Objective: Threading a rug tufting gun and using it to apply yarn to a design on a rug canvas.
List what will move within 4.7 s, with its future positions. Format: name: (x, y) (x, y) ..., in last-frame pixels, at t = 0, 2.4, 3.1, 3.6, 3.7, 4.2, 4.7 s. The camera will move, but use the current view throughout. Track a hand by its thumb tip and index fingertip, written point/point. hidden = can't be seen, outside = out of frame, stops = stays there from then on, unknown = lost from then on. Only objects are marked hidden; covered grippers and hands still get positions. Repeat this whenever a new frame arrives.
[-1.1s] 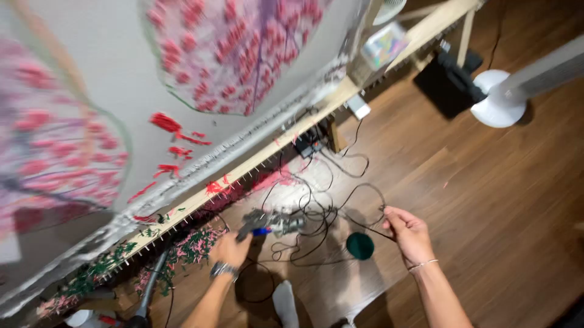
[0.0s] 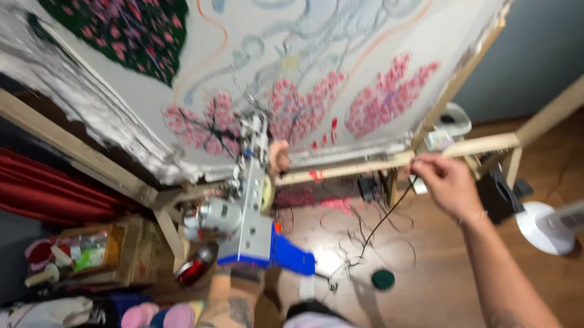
silver and blue tufting gun: (248, 205) (72, 217) (284, 191) (235, 161) (241, 165) (291, 188) (291, 180)
dark green yarn strand: (406, 187) hidden (325, 116) (333, 117) (331, 115) (316, 119) (311, 116)
left hand: (254, 115)/(253, 115) (209, 136)/(212, 147) (271, 110)/(278, 116) (269, 89)/(271, 87) (272, 99)/(275, 95) (285, 120)/(276, 127) (290, 118)/(288, 110)

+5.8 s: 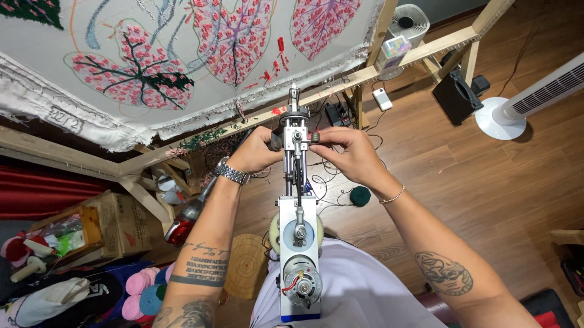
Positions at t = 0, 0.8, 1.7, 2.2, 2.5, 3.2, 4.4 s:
silver and blue tufting gun: (297, 206) (300, 206) (299, 206) (300, 208) (298, 205) (270, 167) (248, 145)
dark green yarn strand: (316, 144) (319, 145) (326, 138) (318, 148) (312, 152) (273, 122) (244, 95)
left hand: (293, 153)/(285, 159) (294, 154)/(288, 157) (291, 156)/(284, 158) (291, 156)/(287, 157) (281, 149)/(266, 160) (249, 114)/(236, 127) (231, 95)/(223, 106)
right hand: (313, 150)/(311, 141) (319, 132)/(323, 152) (338, 142)/(333, 133) (325, 137)/(324, 149) (319, 151)/(313, 147) (278, 101)/(289, 95) (247, 71)/(255, 68)

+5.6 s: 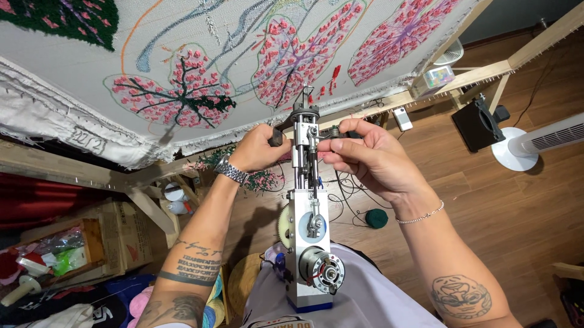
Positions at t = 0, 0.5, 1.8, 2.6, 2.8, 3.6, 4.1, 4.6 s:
silver and blue tufting gun: (308, 202) (311, 203) (294, 226) (239, 241) (231, 243) (248, 228) (277, 210) (281, 209)
dark green yarn strand: (336, 146) (339, 146) (298, 169) hidden hidden hidden (279, 178) (286, 176)
wire needle threader with yarn tassel: hidden hidden hidden (289, 126) (280, 126) (287, 109) (296, 113) (300, 109)
left hand: (290, 144)/(278, 154) (296, 144)/(281, 155) (288, 163)/(292, 157) (227, 211)/(235, 199) (228, 223)/(228, 212) (238, 197)/(240, 186) (250, 155)/(266, 151) (262, 154)/(273, 156)
right hand: (340, 142)/(340, 131) (349, 135)/(335, 128) (301, 149)/(293, 151) (292, 121)/(290, 117) (286, 118)/(285, 113) (288, 101)/(289, 102) (300, 103)/(298, 102) (308, 101)/(303, 98)

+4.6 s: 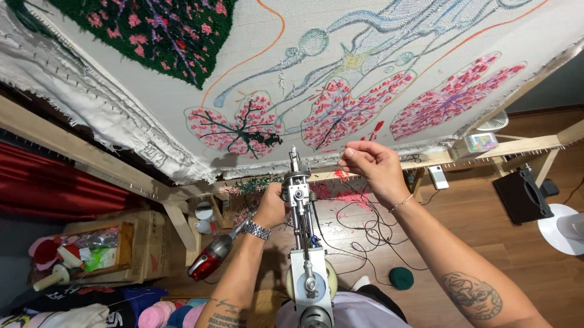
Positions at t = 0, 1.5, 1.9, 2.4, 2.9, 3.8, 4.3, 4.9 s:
dark green yarn strand: (317, 217) (324, 212) (326, 215) (327, 214) (328, 213) (326, 213) (328, 212) (333, 211)
wire needle threader with yarn tassel: (341, 157) (335, 174) (337, 185) (338, 187) (335, 192) (334, 190) (335, 192) (340, 207)
left hand: (298, 192)/(308, 195) (315, 195)/(318, 189) (319, 197)/(322, 191) (319, 197)/(323, 191) (321, 195)/(325, 186) (318, 194)/(321, 189) stops
right hand: (351, 153)/(346, 149) (343, 164)/(331, 171) (338, 173)/(337, 178) (345, 169)/(340, 179) (335, 180)/(335, 182) (335, 184)/(335, 183) (335, 182)/(336, 180) (338, 183)/(341, 181)

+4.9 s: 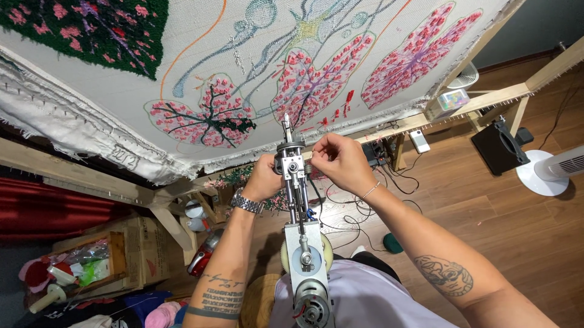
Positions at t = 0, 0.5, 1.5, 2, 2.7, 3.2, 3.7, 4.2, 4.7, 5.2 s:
wire needle threader with yarn tassel: (319, 180) (326, 190) (326, 193) (318, 164) (317, 160) (314, 156) (312, 151) (302, 122) (292, 121) (285, 128)
left hand: (299, 173)/(299, 171) (301, 174)/(303, 167) (305, 174)/(308, 164) (307, 174)/(312, 162) (306, 173)/(307, 166) (305, 172)/(308, 165) (307, 172)/(309, 162) (304, 172)/(297, 176) stops
right hand: (313, 157)/(316, 155) (316, 154)/(319, 153) (313, 153)/(309, 154) (314, 151)/(312, 154) (314, 146)/(313, 149) (311, 154)/(307, 158) (316, 148)/(312, 152) (305, 126)/(302, 117) (305, 124)/(295, 109) (303, 135)/(292, 127)

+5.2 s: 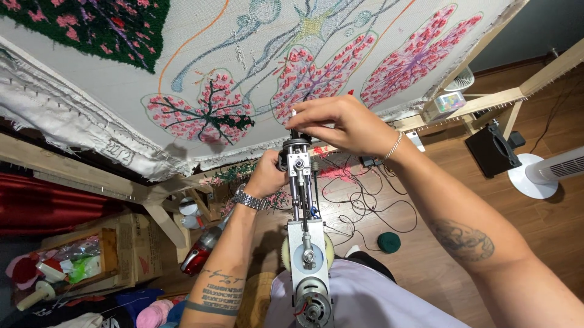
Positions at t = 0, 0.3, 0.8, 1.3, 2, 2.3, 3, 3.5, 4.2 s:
silver and blue tufting gun: (305, 222) (298, 221) (286, 224) (290, 223) (296, 222) (295, 221) (302, 223) (301, 223) (297, 223)
dark green yarn strand: (317, 182) (307, 182) (298, 194) (300, 190) (292, 141) (290, 140) (297, 141) (295, 132) (318, 130)
wire needle threader with yarn tassel: (287, 126) (266, 133) (281, 144) (278, 135) (265, 131) (267, 128) (259, 123) (302, 146) (363, 151)
left hand: (302, 171)/(298, 172) (296, 166)/(300, 165) (273, 159)/(289, 160) (278, 158)/(292, 158) (291, 167)/(294, 169) (291, 166)/(296, 168) (296, 168)/(300, 168) (297, 167)/(300, 169) (292, 165)/(301, 165)
right hand: (305, 132)/(294, 125) (325, 124)/(317, 111) (307, 155)/(297, 144) (300, 151)/(293, 139) (297, 135)/(294, 119) (296, 136)/(291, 120) (288, 124)/(279, 101) (299, 125)/(286, 125) (357, 138)/(355, 137)

